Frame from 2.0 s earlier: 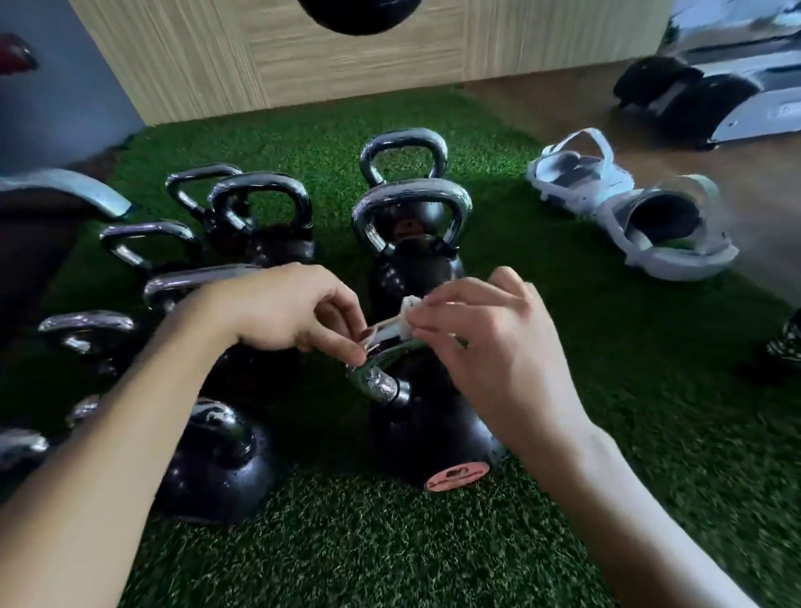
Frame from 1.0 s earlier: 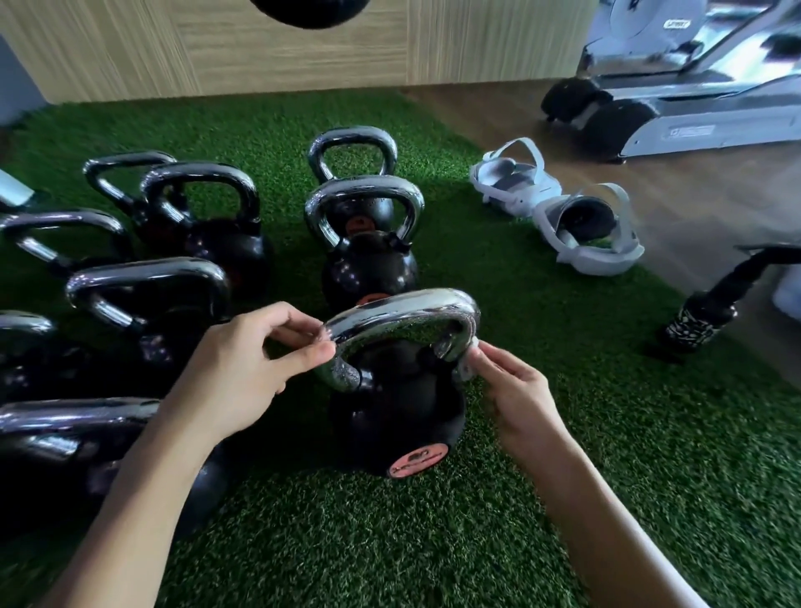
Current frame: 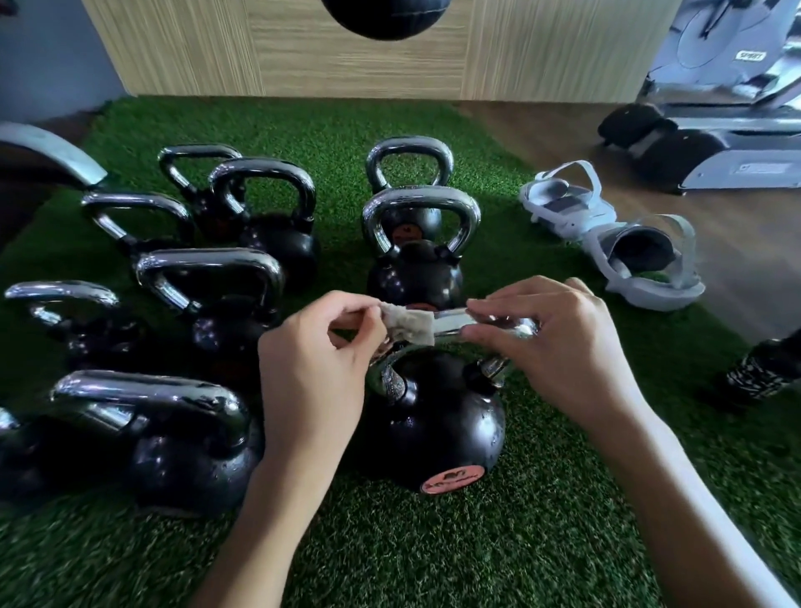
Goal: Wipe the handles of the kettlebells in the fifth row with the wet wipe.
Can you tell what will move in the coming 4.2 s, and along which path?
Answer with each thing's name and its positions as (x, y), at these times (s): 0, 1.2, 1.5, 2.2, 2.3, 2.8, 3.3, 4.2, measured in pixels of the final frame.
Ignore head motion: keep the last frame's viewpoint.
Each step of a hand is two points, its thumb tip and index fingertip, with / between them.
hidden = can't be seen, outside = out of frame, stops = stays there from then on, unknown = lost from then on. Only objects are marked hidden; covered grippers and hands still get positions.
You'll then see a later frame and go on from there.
white wet wipe: (408, 323) (421, 305) (373, 324) (358, 329) (382, 299) (403, 314) (432, 323) (455, 305)
black kettlebell with chrome handle: (438, 404) (443, 405) (439, 406) (443, 404) (448, 401) (460, 398) (466, 398) (475, 405)
left hand: (371, 308)/(381, 304) (421, 313)/(414, 287) (371, 349)/(355, 320) (360, 350)/(350, 335) (376, 317)/(372, 304) (414, 329)/(401, 324) (440, 335)/(434, 327) (465, 322)/(458, 314)
right hand: (463, 330)/(471, 304) (484, 328)/(482, 299) (485, 329)/(484, 299) (501, 341)/(508, 313) (507, 354)/(520, 333) (514, 376)/(515, 349) (504, 400)/(515, 368) (509, 401)/(512, 365)

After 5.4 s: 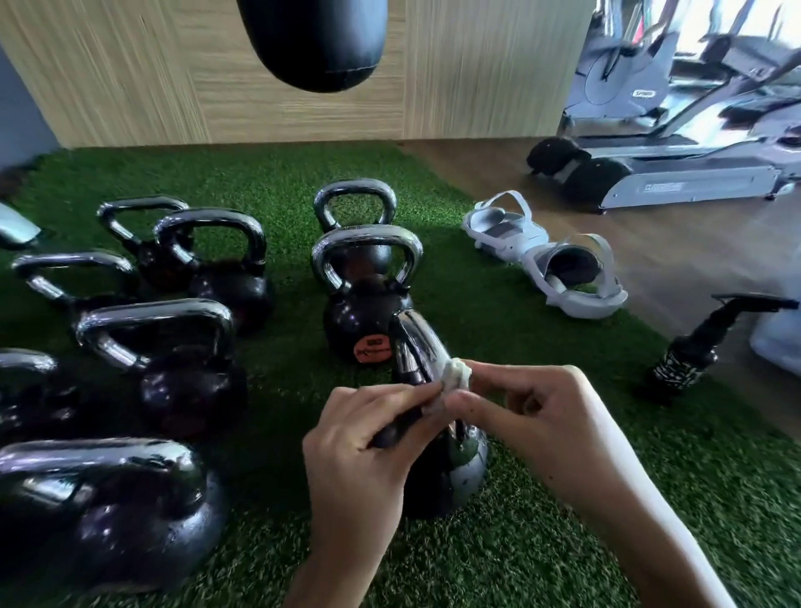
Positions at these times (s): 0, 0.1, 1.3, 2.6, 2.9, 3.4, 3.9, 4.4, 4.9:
white wet wipe: (453, 376) (470, 368) (461, 354) (389, 436) (393, 441) (395, 441) (395, 424) (412, 387) (439, 349)
black kettlebell with chrome handle: (438, 432) (438, 432) (421, 427) (408, 423) stops
left hand: (446, 413)/(429, 385) (470, 404)/(439, 365) (403, 378)/(436, 325) (372, 398)/(426, 325) (376, 408)/(427, 328) (378, 423)/(409, 341) (354, 444)/(389, 359) stops
right hand: (452, 402)/(446, 374) (456, 386)/(454, 366) (456, 359)/(460, 359) (387, 452)/(394, 429) (392, 444)/(395, 426) (400, 448)/(391, 416) (393, 430)/(389, 406) (406, 388)/(411, 374) (437, 351)/(445, 343)

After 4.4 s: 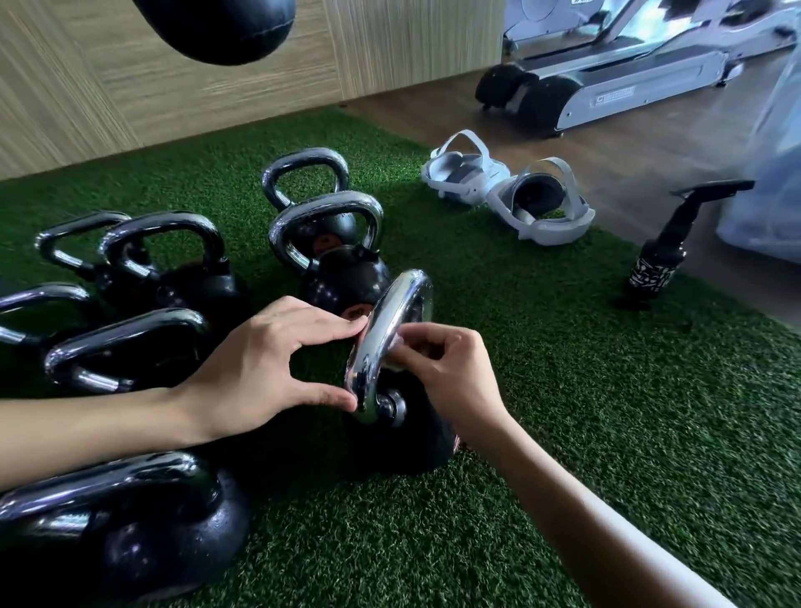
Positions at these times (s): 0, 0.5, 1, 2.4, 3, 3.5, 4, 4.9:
white wet wipe: (396, 346) (416, 304) (418, 312) (438, 273) (460, 295) (444, 241) (321, 172) (309, 201)
black kettlebell with chrome handle: (338, 261) (338, 261) (338, 261) (338, 261) (338, 261) (338, 261) (331, 257) (310, 254)
left hand: (350, 410)/(366, 321) (351, 410)/(364, 321) (353, 409)/(364, 320) (370, 380)/(328, 340) (335, 362)/(317, 320) (304, 247)/(302, 242) (292, 223)/(290, 207) (289, 217)/(286, 207)
right hand: (389, 348)/(392, 334) (413, 306)/(420, 297) (412, 317)/(417, 318) (442, 307)/(416, 276) (452, 326)/(442, 285) (447, 260)/(427, 240) (330, 171)/(319, 163) (306, 198)/(300, 192)

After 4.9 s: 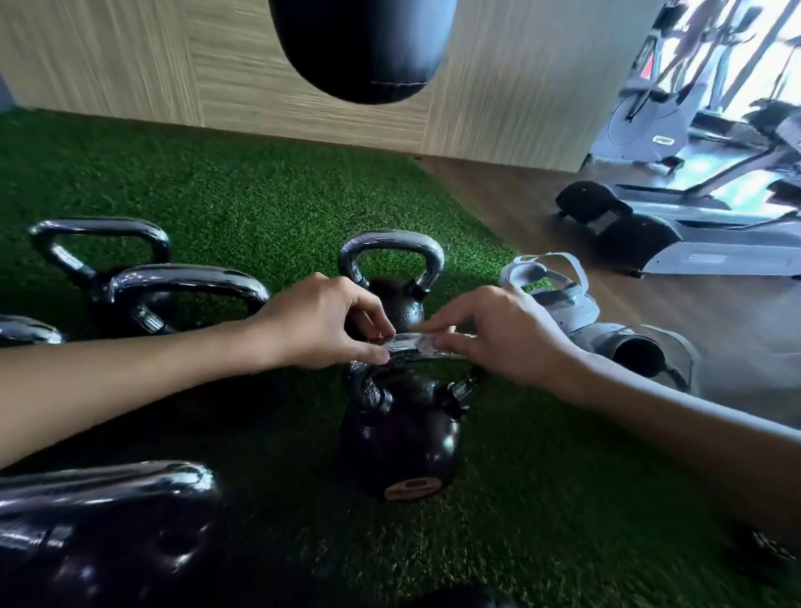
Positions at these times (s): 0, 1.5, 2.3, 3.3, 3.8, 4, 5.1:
white wet wipe: (425, 342) (480, 399) (441, 300) (390, 350) (351, 368) (351, 368) (375, 367)
black kettlebell with chrome handle: (404, 420) (442, 429) (437, 439) (423, 431) stops
left hand: (393, 359)/(390, 338) (395, 364)/(394, 341) (449, 314)/(440, 295) (406, 334)/(398, 323) (355, 360)/(353, 348) (359, 363)/(359, 354) (362, 360)/(352, 355)
right hand: (425, 340)/(416, 325) (467, 411)/(475, 398) (450, 331)/(452, 303) (458, 353)/(451, 327) (460, 351)/(454, 326) (460, 351)/(454, 326) (477, 396)/(497, 404)

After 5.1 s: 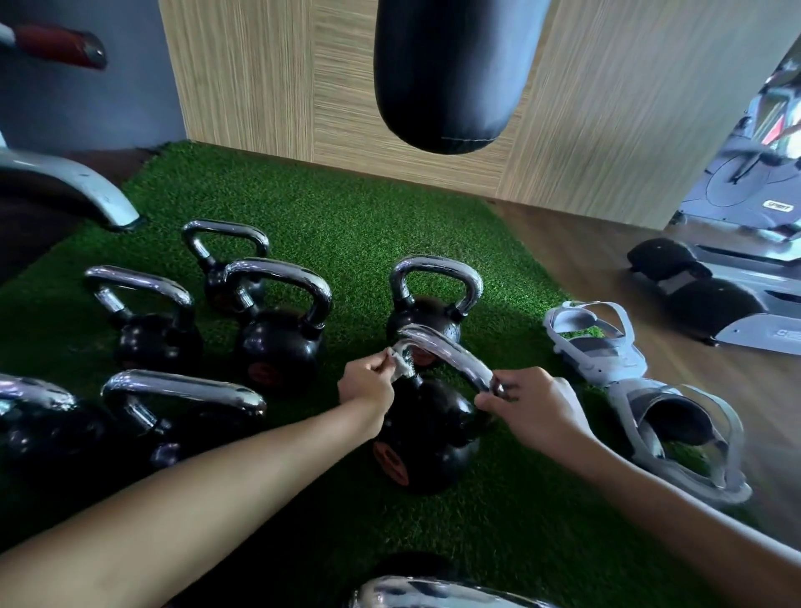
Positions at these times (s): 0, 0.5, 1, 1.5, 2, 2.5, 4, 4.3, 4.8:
white wet wipe: (400, 364) (420, 363) (422, 342) (449, 336) (452, 353) (473, 416) (529, 382) (526, 391) (470, 361)
black kettlebell with chrome handle: (427, 416) (429, 417) (453, 418) (465, 426) (464, 426) (464, 426) (471, 425) (463, 423) (456, 419)
left hand: (390, 354)/(384, 351) (411, 370)/(410, 372) (427, 329)/(421, 328) (457, 329)/(437, 325) (458, 355)/(443, 346) (476, 425)/(471, 402) (516, 415)/(447, 325) (478, 426)/(454, 329) (441, 396)/(472, 331)
right hand: (476, 397)/(493, 408) (468, 411)/(478, 406) (473, 409)/(485, 381) (477, 410)/(485, 382) (479, 418)/(476, 404) (488, 426)/(480, 405) (534, 388)/(534, 385) (528, 394)/(529, 391) (470, 362)/(475, 361)

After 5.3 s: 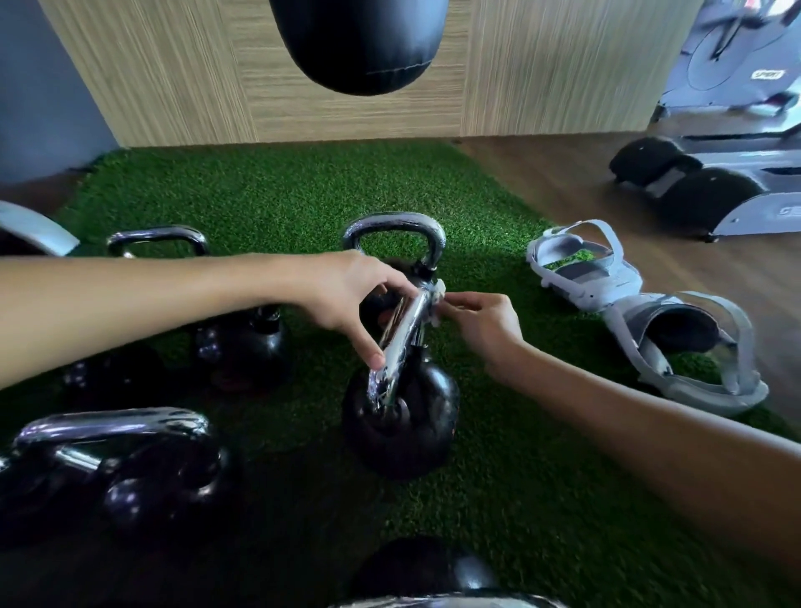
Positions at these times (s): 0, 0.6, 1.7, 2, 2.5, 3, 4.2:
white wet wipe: (434, 298) (419, 308) (412, 387) (384, 371) (328, 372) (328, 320) (383, 318)
black kettlebell with chrome handle: (402, 389) (397, 396) (395, 392) (388, 387) (362, 384) (346, 383) (356, 382)
left hand: (386, 364)/(424, 287) (385, 365)/(420, 290) (412, 338)/(407, 292) (390, 325)/(386, 286) (336, 314)/(337, 278) (313, 317)/(315, 291) (342, 314)/(334, 286)
right hand: (436, 301)/(442, 299) (411, 324)/(424, 322) (413, 392)/(418, 386) (382, 379)/(386, 370) (333, 373)/(327, 363) (319, 322)/(328, 318) (385, 318)/(391, 315)

